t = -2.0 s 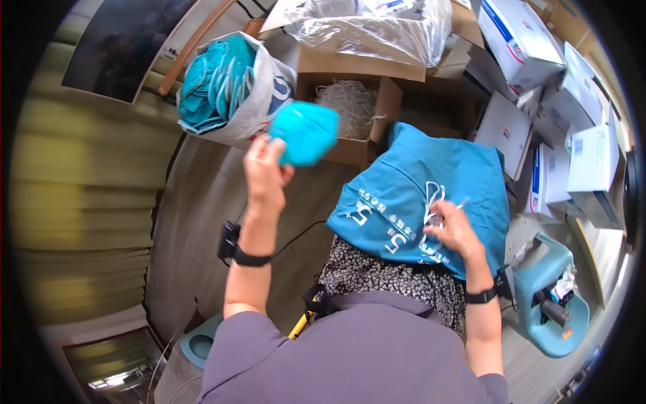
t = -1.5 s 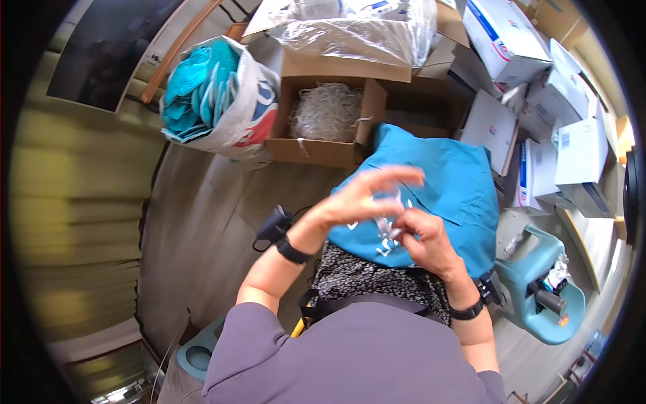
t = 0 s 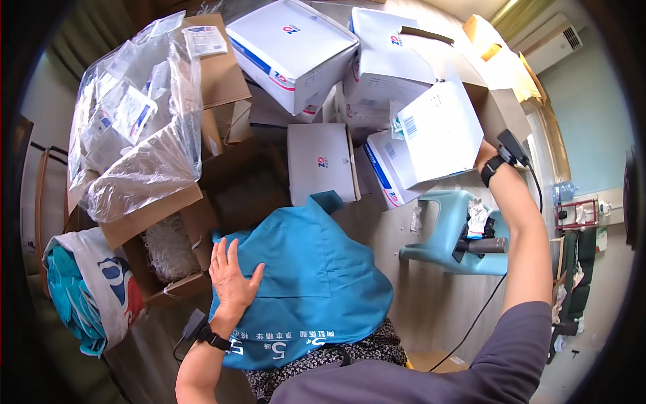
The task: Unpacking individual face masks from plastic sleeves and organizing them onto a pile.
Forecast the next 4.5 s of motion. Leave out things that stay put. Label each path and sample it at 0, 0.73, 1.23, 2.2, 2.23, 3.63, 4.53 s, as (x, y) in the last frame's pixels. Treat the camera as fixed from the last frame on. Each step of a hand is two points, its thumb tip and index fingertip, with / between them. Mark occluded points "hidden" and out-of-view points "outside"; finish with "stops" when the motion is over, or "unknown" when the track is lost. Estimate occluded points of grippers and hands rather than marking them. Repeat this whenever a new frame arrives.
stack of plastic mask sleeves: hidden (473, 97) (488, 182) (285, 315) (285, 316) (292, 342) (294, 345)
left hand: (259, 267)/(233, 241) (264, 264)/(239, 239) (333, 344)/(337, 319) (267, 326)/(258, 334) (266, 324)/(257, 331) (329, 395)/(332, 399) (298, 323)/(294, 320)
right hand: (429, 122)/(425, 122) (473, 113)/(471, 104) (520, 194)/(513, 158) (311, 324)/(306, 299) (311, 326)/(305, 303) (319, 291)/(323, 292) (294, 303)/(300, 308)

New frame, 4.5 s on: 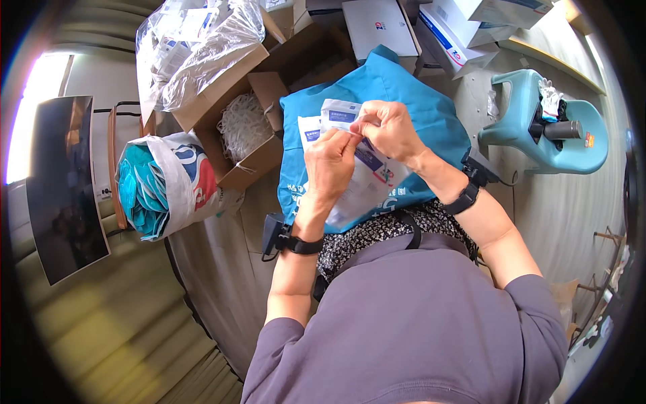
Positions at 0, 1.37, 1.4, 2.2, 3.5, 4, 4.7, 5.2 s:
stack of plastic mask sleeves: (355, 174) (365, 175) (366, 176) (342, 178) (366, 190) (353, 152) (384, 139) (435, 80)
left hand: (360, 141)/(355, 139) (365, 146)/(363, 151) (368, 152)/(366, 156) (327, 129)/(317, 123) (306, 146)/(308, 164) (313, 140)/(333, 144) (319, 127)/(331, 123) (338, 168)/(331, 147)
right hand: (356, 121)/(363, 127) (348, 108)/(352, 113) (349, 109)/(353, 113) (332, 118)/(335, 116) (395, 100)/(396, 93) (349, 218)/(317, 185) (435, 106)/(428, 97) (480, 84)/(469, 72)

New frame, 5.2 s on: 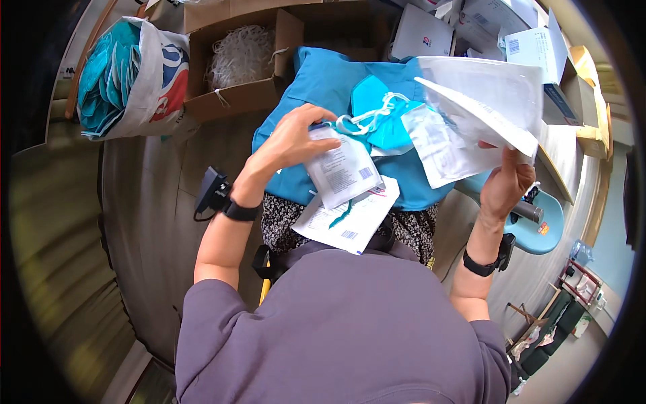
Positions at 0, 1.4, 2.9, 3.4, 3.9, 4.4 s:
stack of plastic mask sleeves: (469, 116) (444, 112) (429, 97) (353, 40) outside hidden
left hand: (337, 142)/(337, 118) (351, 145)/(354, 137) (420, 134)/(386, 52) (338, 22)/(343, 23) outside (362, 95)/(359, 82)
right hand: (507, 142)/(502, 129) (480, 135)/(473, 126) (469, 97)/(470, 83) (450, 78)/(428, 74) (433, 107)/(422, 106) (414, 118)/(423, 107)

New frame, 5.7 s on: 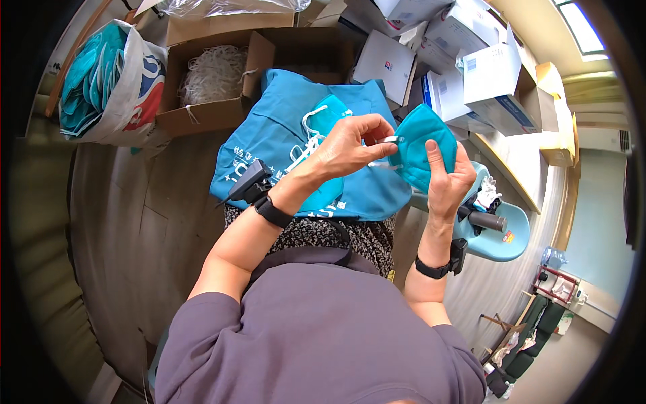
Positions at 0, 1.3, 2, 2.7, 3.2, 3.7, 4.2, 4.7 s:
teal face mask with white straps: (424, 146) (422, 158) (393, 171) (369, 184) (374, 178) (375, 171) (394, 183) hidden
teal face mask with white straps: (322, 192) (322, 192) (322, 192) (322, 192) (319, 185) (315, 170) (318, 166) (385, 177)
left hand: (398, 151)/(395, 137) (307, 118)/(322, 152) (365, 162)/(355, 185) (320, 193)/(314, 216) (322, 166)/(315, 161) (306, 152)/(304, 148) (305, 156)/(303, 150) (329, 168)/(333, 159)
right hand: (431, 139)/(432, 140) (420, 151)/(421, 147) (388, 149)/(395, 157) (409, 145)/(407, 154) (411, 162)/(407, 155) (366, 173)/(379, 147) (329, 167)/(339, 152) (415, 145)/(411, 152)

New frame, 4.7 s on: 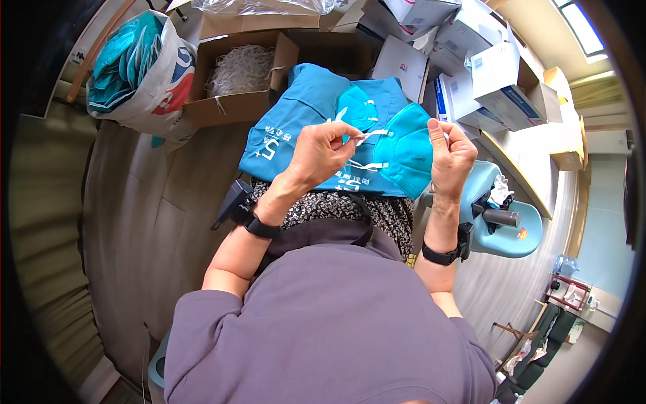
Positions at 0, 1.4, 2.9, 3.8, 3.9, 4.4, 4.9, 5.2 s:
teal face mask with white straps: hidden hidden hidden (425, 173) (431, 168) (387, 174) (401, 173) (404, 171)
teal face mask with white straps: (406, 149) (439, 149) (396, 170) (422, 154) (417, 161) (351, 120) (367, 122) (391, 140)
left hand: (355, 142)/(359, 134) (257, 113)/(260, 140) (380, 140)/(382, 153) (334, 206)/(317, 226) (332, 202)/(316, 222) (354, 163)/(369, 175) (317, 123)/(314, 125) (325, 129)/(315, 121)
right hand: (431, 120)/(428, 127) (442, 125)/(437, 132) (388, 129)/(385, 129) (470, 127)/(469, 123) (464, 126)/(461, 122) (420, 127)/(407, 139) (429, 141)/(418, 129) (413, 132)/(412, 139)

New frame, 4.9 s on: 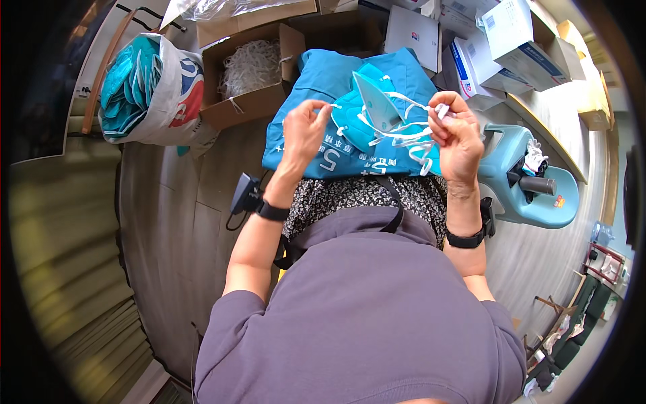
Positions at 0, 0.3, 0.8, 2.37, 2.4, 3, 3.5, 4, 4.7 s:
teal face mask with white straps: (424, 151) (427, 149) (415, 147) (456, 130) (433, 147) (414, 102) (441, 93) (422, 78) (453, 125)
teal face mask with white straps: (376, 103) (405, 119) (399, 122) (429, 143) (429, 141) (434, 119) (437, 101) (412, 61) (443, 114)
teal face mask with white straps: (354, 123) (359, 124) (363, 121) (403, 109) (399, 111) (370, 127) (429, 116) (415, 98) (454, 134)
left hand: (332, 109)/(329, 111) (343, 113)/(331, 107) (345, 122)/(336, 122) (301, 88)/(312, 107) (307, 91)/(320, 110) (348, 113)/(349, 141) (364, 172)/(359, 197) (338, 100)/(345, 112) (381, 78)/(377, 91)
right hand: (449, 113)/(435, 101) (431, 105)/(432, 113) (418, 108)/(429, 113) (411, 101)/(421, 102) (411, 101)/(424, 99) (367, 111)/(362, 108) (475, 78)/(473, 79) (485, 91)/(466, 104) (389, 113)/(406, 99)

